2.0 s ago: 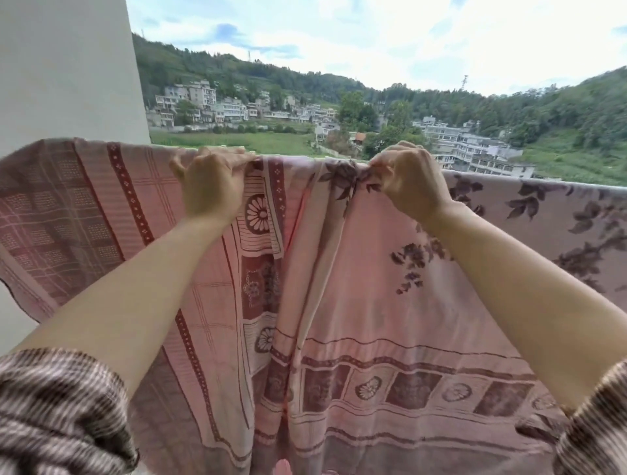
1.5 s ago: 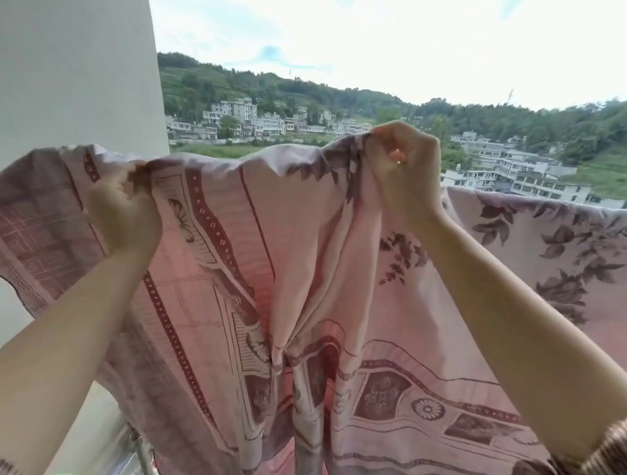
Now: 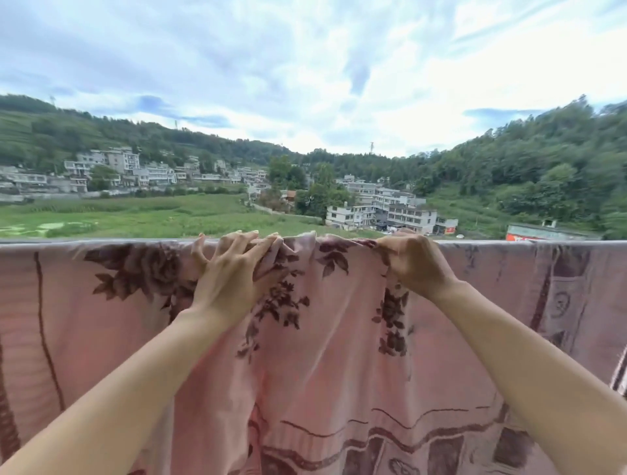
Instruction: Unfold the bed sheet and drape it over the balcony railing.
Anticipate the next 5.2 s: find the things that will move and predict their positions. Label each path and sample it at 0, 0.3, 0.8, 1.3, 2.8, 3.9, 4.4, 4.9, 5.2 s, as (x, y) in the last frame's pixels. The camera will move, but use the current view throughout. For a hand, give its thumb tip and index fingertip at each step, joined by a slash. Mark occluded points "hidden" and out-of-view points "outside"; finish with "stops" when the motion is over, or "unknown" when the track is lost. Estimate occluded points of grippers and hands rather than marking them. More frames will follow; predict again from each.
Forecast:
pink floral bed sheet: (313, 357) (421, 366) (495, 335) (574, 310) outside outside outside outside outside
left hand: (284, 267)/(273, 239) (348, 267)/(334, 281) (504, 260)/(492, 244) (575, 245)/(565, 245) outside outside outside outside outside
right hand: (388, 246)/(378, 248) (463, 273)/(455, 267) (595, 281)/(587, 270) outside outside outside outside outside outside

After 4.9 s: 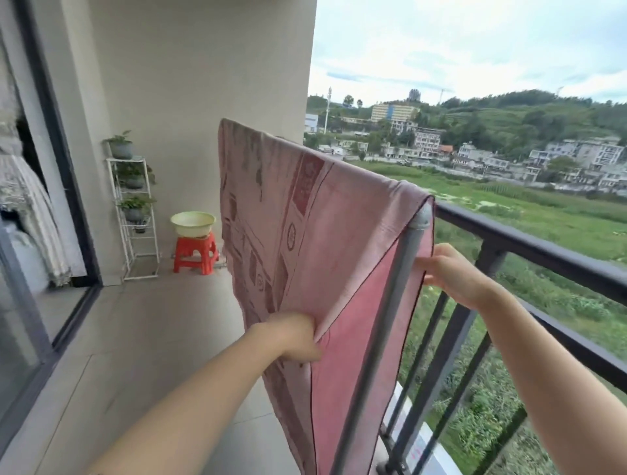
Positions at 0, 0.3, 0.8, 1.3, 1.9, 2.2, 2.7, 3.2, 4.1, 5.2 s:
pink floral bed sheet: (294, 264) (305, 273) (315, 285) (322, 286) (288, 259) (257, 231) (324, 259) (324, 259) (324, 259) (222, 137)
left hand: (314, 351)/(306, 353) (325, 323)/(315, 317) (320, 425)/(317, 433) (378, 368)/(345, 375) (389, 343)/(362, 349) (304, 281)/(307, 278) (215, 214)/(221, 214) (200, 176)/(200, 173) (200, 147)/(202, 143) (223, 118)/(225, 122)
right hand: (402, 269)/(398, 273) (395, 308)/(404, 316) (411, 296)/(413, 312) (423, 263)/(428, 279) (474, 203)/(454, 192) (328, 164)/(327, 161) (249, 198)/(256, 198) (227, 177)/(232, 174) (213, 147)/(215, 145) (227, 118)/(228, 122)

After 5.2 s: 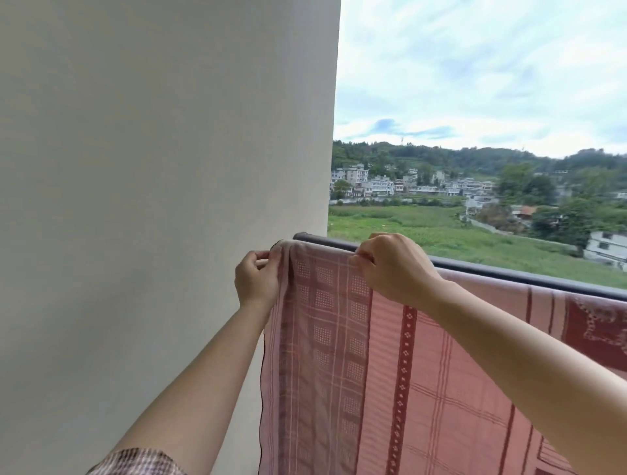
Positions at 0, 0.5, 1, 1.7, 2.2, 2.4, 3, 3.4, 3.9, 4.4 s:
pink floral bed sheet: (441, 382) (414, 417) (455, 457) (514, 466) (504, 464) (459, 440) (450, 444) (608, 466) stops
left hand: (279, 243)/(276, 257) (236, 263)/(237, 275) (253, 247)/(257, 262) (271, 259)/(273, 260) (261, 263)/(268, 265) (263, 261)/(275, 253) (264, 264)/(268, 256) (274, 274)/(248, 264) outside/(606, 263) outside/(616, 259)
right hand: (360, 251)/(367, 268) (355, 241)/(367, 251) (381, 247)/(397, 264) (415, 265)/(422, 277) (394, 256)/(397, 249) (392, 267)/(396, 267) (416, 280)/(428, 256) (467, 289)/(471, 260) outside outside

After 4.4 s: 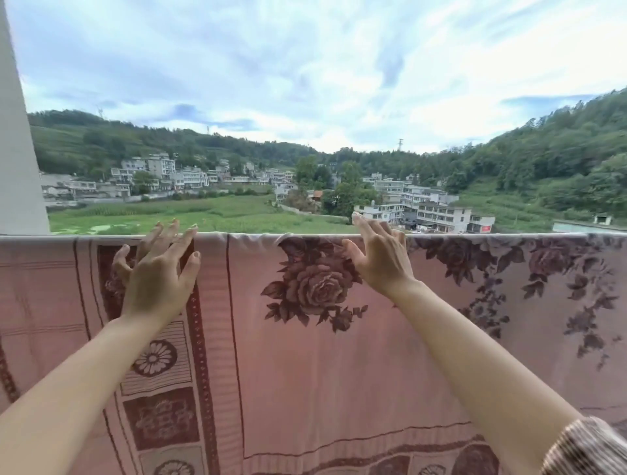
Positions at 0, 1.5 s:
left hand: (198, 252)/(193, 229) (581, 250)/(561, 240)
right hand: (345, 241)/(354, 215) (621, 273)/(611, 254)

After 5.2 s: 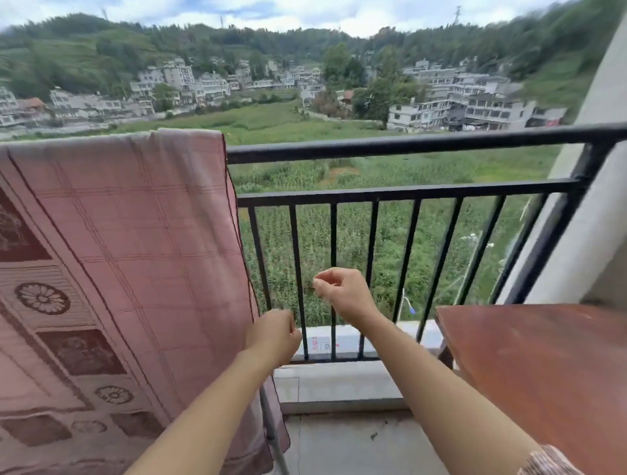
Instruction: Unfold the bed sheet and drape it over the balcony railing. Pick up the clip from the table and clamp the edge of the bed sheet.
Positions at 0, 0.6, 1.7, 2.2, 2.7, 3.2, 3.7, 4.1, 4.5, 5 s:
pink floral bed sheet: (122, 304) (122, 304) (122, 304) (122, 304) (122, 304) outside outside outside outside outside
light gray clothes clip: hidden outside outside (200, 333) (41, 252) (38, 253) (30, 247) (33, 241) (48, 239) (56, 200)
left hand: (295, 324)/(292, 330) outside outside (157, 332)/(178, 307) outside outside outside/(0, 225) outside/(1, 215) (1, 206)/(13, 211) (115, 244)/(127, 239)
right hand: (315, 282)/(312, 283) outside outside (194, 334)/(201, 343) (14, 260)/(24, 265) (6, 255)/(21, 253) outside/(22, 248) (2, 240)/(23, 242) (13, 236)/(33, 230) (127, 267)/(139, 264)

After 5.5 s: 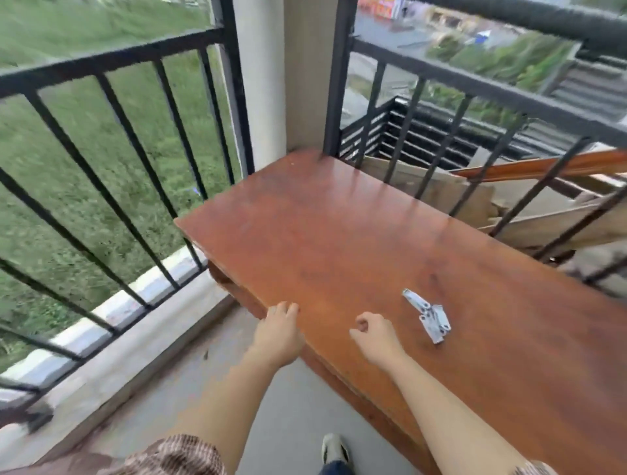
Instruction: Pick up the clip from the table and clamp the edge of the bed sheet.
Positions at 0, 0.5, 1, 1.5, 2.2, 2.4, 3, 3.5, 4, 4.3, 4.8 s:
light gray clothes clip: (416, 301) (385, 277) (365, 266) (221, 292) outside outside outside outside outside outside outside
left hand: (296, 327)/(296, 306) (339, 306)/(323, 278) (318, 307)/(313, 281) (169, 332)/(175, 309) outside outside outside outside outside outside outside
right hand: (350, 329)/(352, 320) (385, 284)/(391, 282) (363, 276)/(370, 281) (220, 305)/(239, 292) outside outside outside outside outside outside outside

